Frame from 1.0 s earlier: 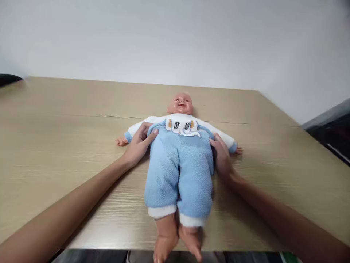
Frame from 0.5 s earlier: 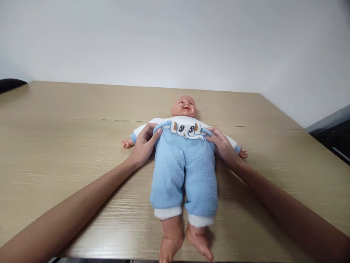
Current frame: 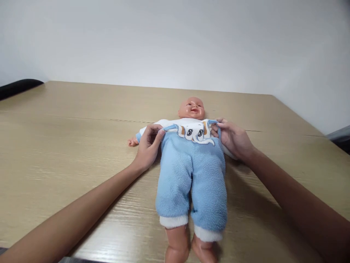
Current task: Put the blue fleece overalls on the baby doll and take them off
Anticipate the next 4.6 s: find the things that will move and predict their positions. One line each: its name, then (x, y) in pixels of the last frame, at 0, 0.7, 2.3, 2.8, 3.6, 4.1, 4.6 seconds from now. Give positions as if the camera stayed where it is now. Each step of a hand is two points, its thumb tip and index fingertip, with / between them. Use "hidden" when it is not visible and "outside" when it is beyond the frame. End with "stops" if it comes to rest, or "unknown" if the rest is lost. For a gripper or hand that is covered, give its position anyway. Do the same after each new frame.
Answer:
baby doll in white top: (192, 127) (191, 138) (190, 139) (192, 138) (192, 138) (195, 134) (191, 140)
left hand: (164, 132)/(164, 131) (164, 135)/(163, 133) (163, 128)/(163, 131) (172, 120)/(170, 124) (178, 118)/(176, 122) (175, 131)/(176, 124) (222, 141)/(219, 132)
right hand: (217, 124)/(217, 124) (159, 133)/(155, 131) (179, 119)/(184, 126) (183, 120)/(188, 125) (182, 118)/(187, 121) (220, 141)/(224, 135) (244, 153)/(250, 136)

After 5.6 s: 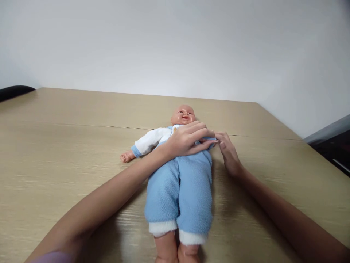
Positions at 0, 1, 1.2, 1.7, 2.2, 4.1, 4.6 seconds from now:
left hand: (215, 144)/(214, 140) (218, 130)/(205, 136) (216, 132)/(203, 137) (206, 141)/(202, 139) (209, 136)/(202, 138) (199, 129)/(199, 126) (196, 127)/(195, 125)
right hand: (219, 142)/(207, 135) (219, 141)/(214, 147) (217, 142)/(215, 145) (207, 158)/(212, 152) (212, 151)/(210, 150) unknown

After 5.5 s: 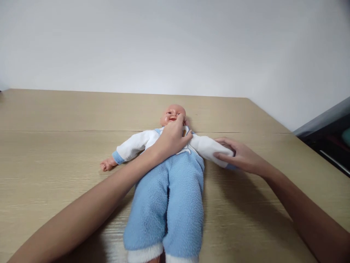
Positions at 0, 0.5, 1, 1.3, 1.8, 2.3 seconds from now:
blue fleece overalls: (168, 190) (168, 189) (168, 185) (171, 182) stops
left hand: (190, 132)/(189, 127) (193, 132)/(191, 129) (150, 149)/(149, 147) (149, 147)/(146, 153) (146, 142)/(145, 147) (184, 135)/(183, 132)
right hand: (215, 155)/(211, 145) (219, 151)/(218, 138) (198, 152)/(202, 161) (198, 144)/(199, 150) (197, 146)/(198, 147) (210, 155)/(213, 134)

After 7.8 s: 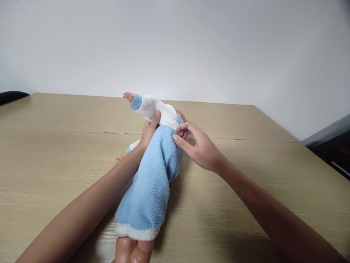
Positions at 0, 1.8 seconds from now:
baby doll in white top: (165, 129) (181, 143)
blue fleece overalls: (153, 175) (180, 176)
left hand: (164, 109)/(169, 112) (149, 136)/(146, 141)

